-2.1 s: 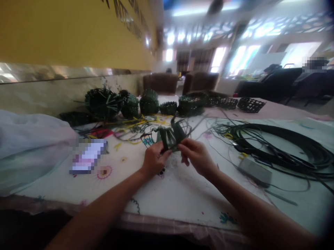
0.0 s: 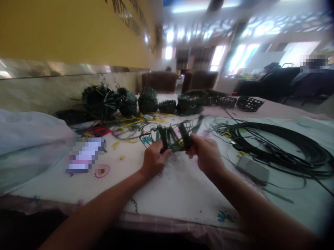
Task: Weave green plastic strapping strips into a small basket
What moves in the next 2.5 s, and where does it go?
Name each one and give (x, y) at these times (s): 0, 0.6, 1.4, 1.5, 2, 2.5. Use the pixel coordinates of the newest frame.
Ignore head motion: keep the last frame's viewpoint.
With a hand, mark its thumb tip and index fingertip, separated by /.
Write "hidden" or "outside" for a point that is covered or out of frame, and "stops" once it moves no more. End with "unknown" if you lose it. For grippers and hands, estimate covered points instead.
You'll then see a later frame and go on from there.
right hand: (190, 134)/(195, 149) (194, 136)/(200, 143) (179, 147)/(175, 147) (177, 147)/(176, 149) (178, 145)/(176, 150) (176, 150)/(180, 159)

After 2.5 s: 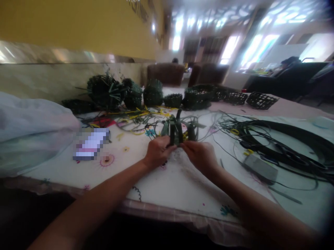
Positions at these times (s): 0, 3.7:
left hand: (177, 145)/(175, 146) (171, 154)/(170, 153)

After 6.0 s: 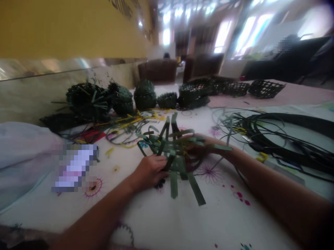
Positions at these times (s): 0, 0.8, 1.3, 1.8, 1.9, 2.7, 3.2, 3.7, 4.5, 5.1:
partly woven green strapping basket: (174, 151) (158, 143) (158, 140) (158, 140) (159, 140) (167, 138) (168, 149) stops
left hand: (169, 170)/(170, 172) (159, 162)/(159, 160) (154, 155)/(156, 156) (138, 147)/(140, 144) (144, 150)/(146, 148) (157, 153)/(156, 152) (173, 178)/(173, 173) (171, 170)/(169, 171) (180, 169)/(180, 166) (176, 171)/(177, 170)

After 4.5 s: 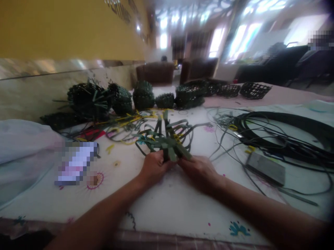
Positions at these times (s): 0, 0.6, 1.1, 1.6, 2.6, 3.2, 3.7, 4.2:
partly woven green strapping basket: (167, 143) (168, 143) (171, 139) (175, 136) (175, 134) (174, 136) (176, 134) (171, 136)
left hand: (177, 160)/(177, 158) (173, 161)/(174, 161) (167, 154)/(165, 147) (166, 154)/(166, 149) (162, 151)/(162, 148) (174, 161)/(180, 155) (173, 155)/(177, 145) (174, 151)/(177, 148)
right hand: (186, 161)/(180, 166) (183, 165)/(176, 164) (184, 158)/(180, 162) (186, 152)/(180, 154) (187, 148)/(181, 149) (184, 152)/(179, 154) (184, 152)/(180, 155) (184, 155)/(182, 158)

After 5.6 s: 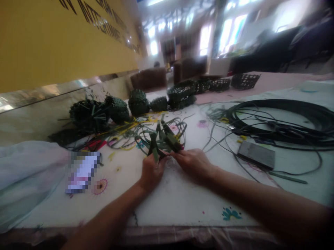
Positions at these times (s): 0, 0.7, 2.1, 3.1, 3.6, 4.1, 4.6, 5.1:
partly woven green strapping basket: (163, 140) (166, 141) (160, 138) (156, 139) (161, 141) stops
left hand: (167, 157)/(168, 154) (168, 155)/(169, 156) (166, 152)/(166, 150) (161, 151)/(163, 151) (166, 157)/(167, 157) stops
right hand: (178, 157)/(172, 156) (179, 159)/(176, 160) (178, 148)/(176, 152) (177, 151)/(172, 150) (175, 154)/(173, 153) (174, 156)/(174, 158) (173, 153)/(176, 157) (174, 157)/(177, 158)

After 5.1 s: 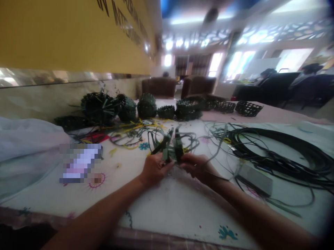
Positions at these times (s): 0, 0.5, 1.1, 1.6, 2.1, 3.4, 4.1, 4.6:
left hand: (173, 162)/(172, 165) (177, 167)/(176, 169) (173, 158)/(170, 164) (175, 161)/(171, 166) (177, 163)/(172, 167) (178, 165)/(173, 169) (162, 147)/(159, 154) (166, 151)/(163, 158)
right hand: (180, 164)/(182, 166) (180, 164)/(180, 169) (180, 161)/(181, 169) (180, 167)/(179, 164) (183, 157)/(177, 157) (184, 166)/(177, 153) (181, 160)/(187, 175) (181, 161)/(176, 155)

